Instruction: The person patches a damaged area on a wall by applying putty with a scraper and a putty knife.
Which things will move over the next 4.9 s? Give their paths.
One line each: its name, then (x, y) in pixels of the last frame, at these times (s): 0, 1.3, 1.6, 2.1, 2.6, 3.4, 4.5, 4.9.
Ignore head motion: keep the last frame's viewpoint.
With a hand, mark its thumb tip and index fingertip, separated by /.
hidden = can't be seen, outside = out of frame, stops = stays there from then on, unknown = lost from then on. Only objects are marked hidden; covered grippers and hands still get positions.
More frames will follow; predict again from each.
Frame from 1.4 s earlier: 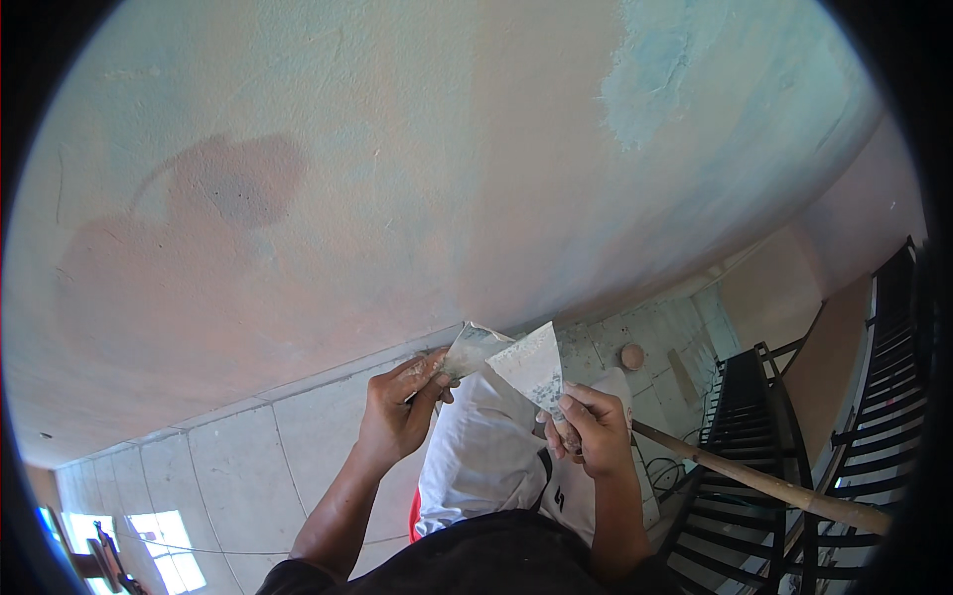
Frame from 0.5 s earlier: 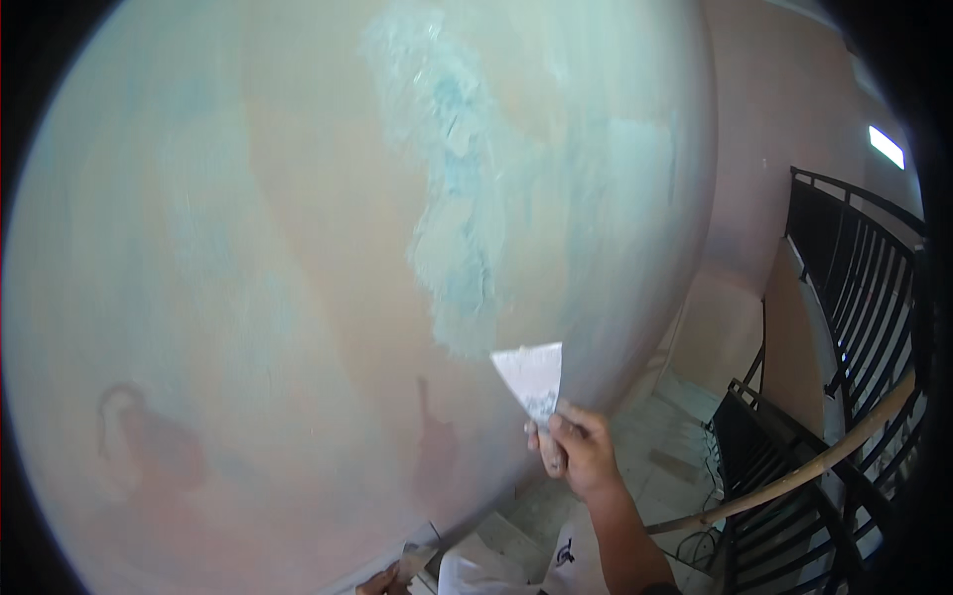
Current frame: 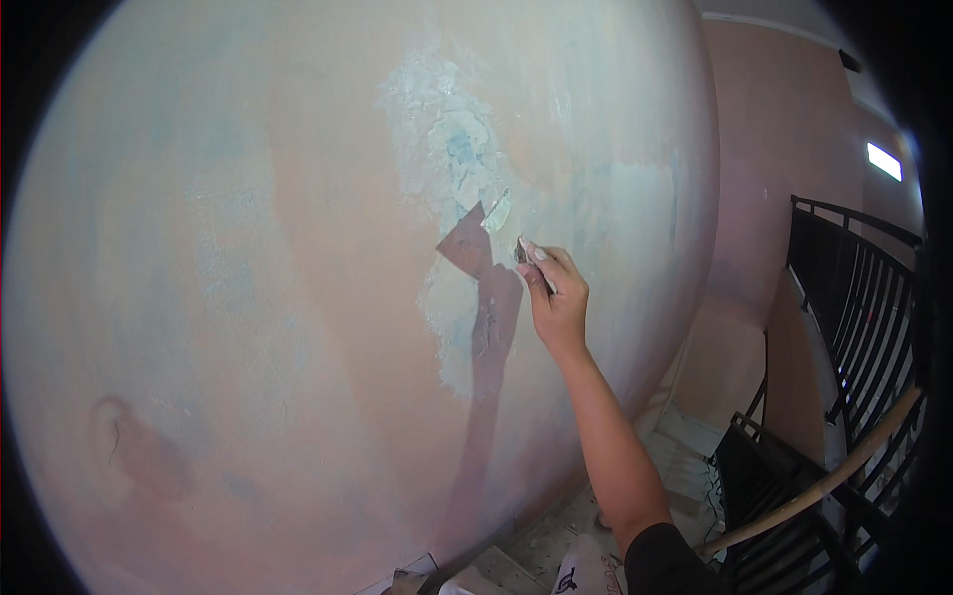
putty knife with dark-speckled blade: (517, 242) (497, 206) (503, 217) (508, 208) (536, 238) (507, 202) (518, 532) (548, 516)
putty-smeared metal scraper: (404, 585) (407, 578) (409, 578) (407, 579) (402, 581) (406, 582) (454, 554) (445, 552)
left hand: outside/(395, 588) outside/(398, 584) outside/(399, 584) outside/(400, 584) outside/(394, 587) outside/(398, 587) (452, 556)/(464, 534) (438, 564)/(445, 540)
right hand: (525, 268)/(526, 245) (520, 227)/(504, 207) (523, 234)/(505, 216) (530, 228)/(516, 209) (555, 256)/(547, 243) (529, 224)/(518, 208) (548, 527)/(517, 527) (565, 530)/(546, 521)

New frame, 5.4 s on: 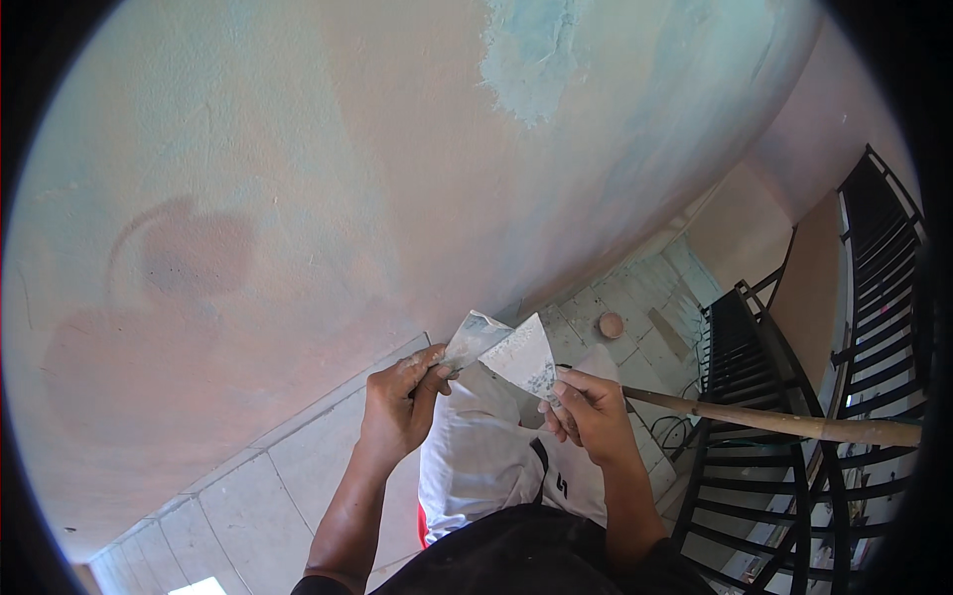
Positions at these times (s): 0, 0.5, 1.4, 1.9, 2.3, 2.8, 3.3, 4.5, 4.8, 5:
putty knife with dark-speckled blade: (542, 381) (533, 379) outside outside outside outside outside outside outside outside
putty-smeared metal scraper: (456, 354) (444, 364) (386, 380) (392, 374) (391, 376) (388, 380) (394, 387) (383, 396) stops
left hand: (443, 369)/(451, 351) (436, 383)/(452, 353) (364, 410)/(369, 396) (374, 403)/(376, 388) (372, 403)/(375, 389) (374, 408)/(377, 397) (378, 409)/(382, 392) (372, 415)/(375, 399) stops
right hand: (558, 382)/(542, 387) (549, 383)/(535, 384) outside outside outside outside outside outside outside outside

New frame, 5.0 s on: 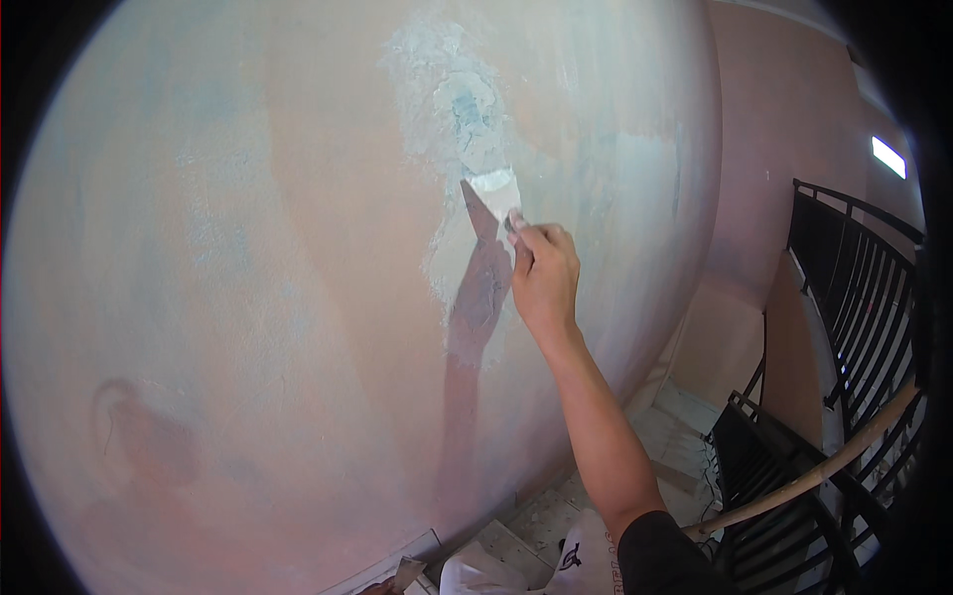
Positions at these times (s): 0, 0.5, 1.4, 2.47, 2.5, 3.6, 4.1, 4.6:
putty knife with dark-speckled blade: (505, 213) (505, 231) (526, 225) (540, 512) (542, 512) (614, 499) (611, 508) (636, 510)
putty-smeared metal scraper: (402, 577) (411, 582) (398, 585) (487, 531) (488, 531) (506, 547) (541, 516) (535, 529)
left hand: (392, 591)/(398, 584) (404, 594)/(406, 580) (392, 593)/(397, 586) (479, 533)/(491, 520) (478, 534)/(490, 521) (515, 553)/(502, 543) (549, 521)/(542, 515) (543, 533)/(535, 528)
right hand: (518, 240)/(510, 216) (523, 261)/(510, 238) (544, 252)/(531, 230) (567, 514)/(551, 505) (567, 516)/(548, 509) (613, 506)/(614, 508) (612, 514)/(613, 517) (618, 514)/(622, 517)

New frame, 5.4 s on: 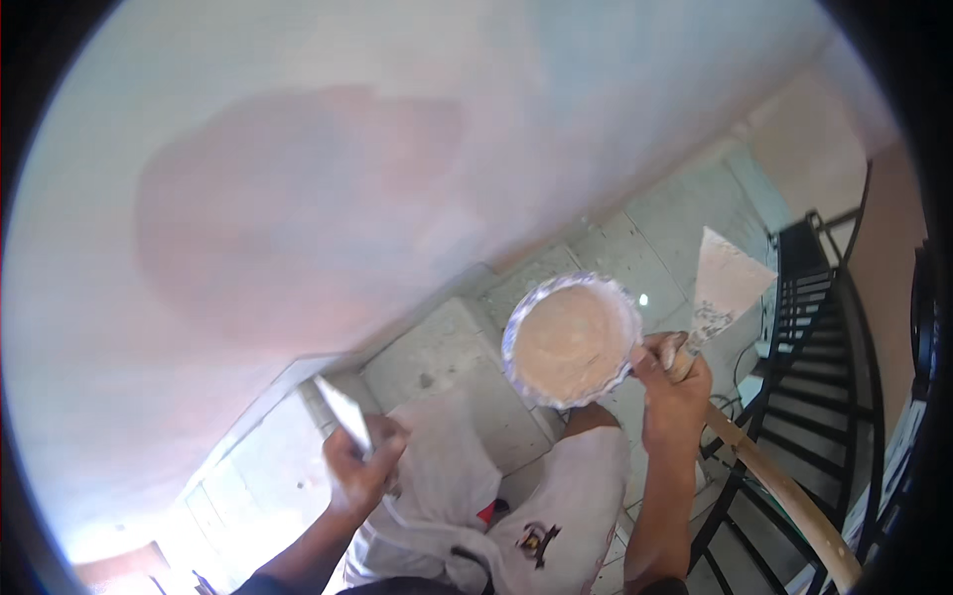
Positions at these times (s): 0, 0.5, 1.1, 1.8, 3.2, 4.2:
putty knife with dark-speckled blade: (710, 315) (410, 387) (384, 419) (361, 406) (382, 405) (367, 410)
putty-smeared metal scraper: (354, 427) (292, 469) (313, 458) (307, 439) (309, 428) (313, 430)
small round tub of pink putty: (570, 341) (242, 516) (279, 498) (283, 466) (296, 474) (316, 464)
left hand: (395, 438)/(396, 432) (301, 459)/(311, 461) (323, 451)/(333, 457) (319, 436)/(324, 441) (321, 434)/(326, 438) (325, 437)/(333, 443)
right hand: (636, 351)/(649, 346) (392, 441)/(402, 435) (402, 435)/(404, 418) (372, 413)/(370, 403) (402, 402)/(388, 401) (391, 404)/(371, 405)

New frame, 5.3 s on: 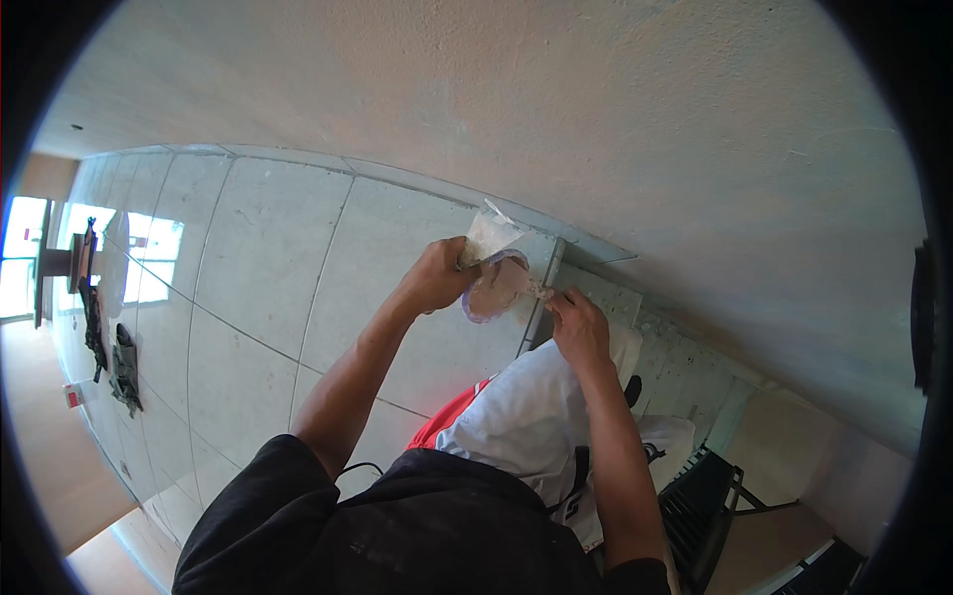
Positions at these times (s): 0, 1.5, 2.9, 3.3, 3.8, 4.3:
putty knife with dark-speckled blade: (538, 290) (579, 339) (625, 357) (591, 366) (585, 363) (623, 363)
putty-smeared metal scraper: (474, 251) (481, 318) (473, 281) (514, 301) (507, 319) (505, 318)
small round tub of pink putty: (496, 286) (455, 265) stops
left hand: (480, 269)/(470, 265) (489, 353)/(480, 321) (465, 304)/(468, 272) (500, 317)/(500, 314) (493, 327)/(510, 314) (492, 317)/(487, 334)
right hand: (556, 309)/(551, 299) (603, 342)/(593, 328) (623, 387)/(635, 352) (594, 401)/(607, 372) (591, 392)/(603, 361) (616, 391)/(637, 363)

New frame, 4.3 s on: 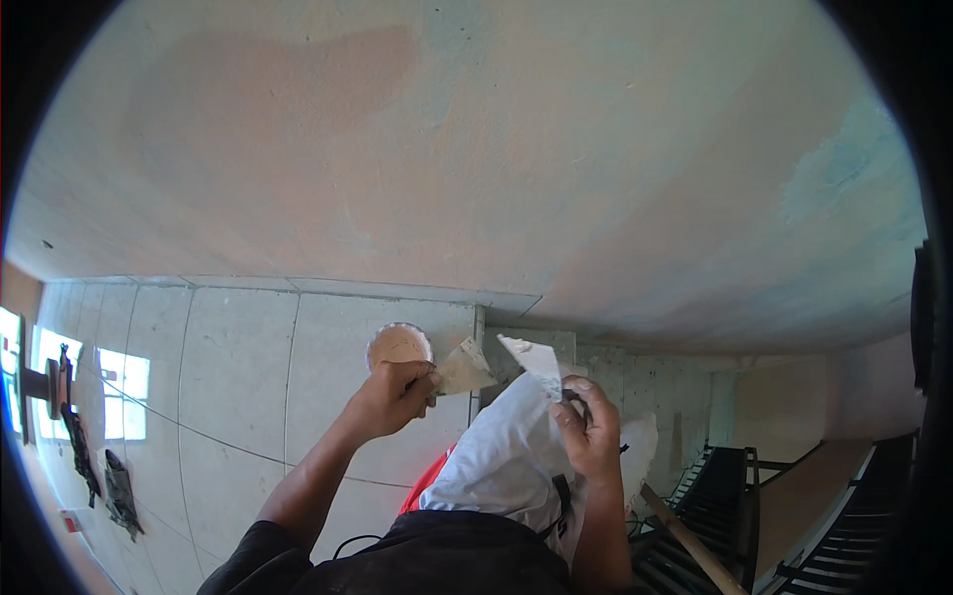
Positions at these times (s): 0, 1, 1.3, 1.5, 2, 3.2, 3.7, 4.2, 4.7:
putty knife with dark-speckled blade: (549, 382) (556, 397) (547, 407) (539, 410) (561, 380) (547, 412) (542, 417) (562, 417) (544, 427)
putty-smeared metal scraper: (444, 379) (450, 350) (473, 370) (470, 373) (469, 377) (481, 379) (492, 387) (477, 383) (479, 390)
left hand: (433, 381)/(433, 397) (438, 356)/(440, 361) (458, 380)/(478, 366) (462, 386)/(481, 368) (459, 375)/(467, 385) (461, 393)/(484, 377) (466, 404)/(492, 383) (460, 400)/(483, 375) (478, 414)/(478, 375)
right hand: (553, 406)/(562, 378) (566, 423)/(560, 396) (558, 427)/(545, 403) (552, 431)/(536, 406) (575, 404)/(571, 381) (553, 426)/(544, 409) (547, 430)/(536, 416) (569, 434)/(556, 415) (550, 441)/(542, 422)

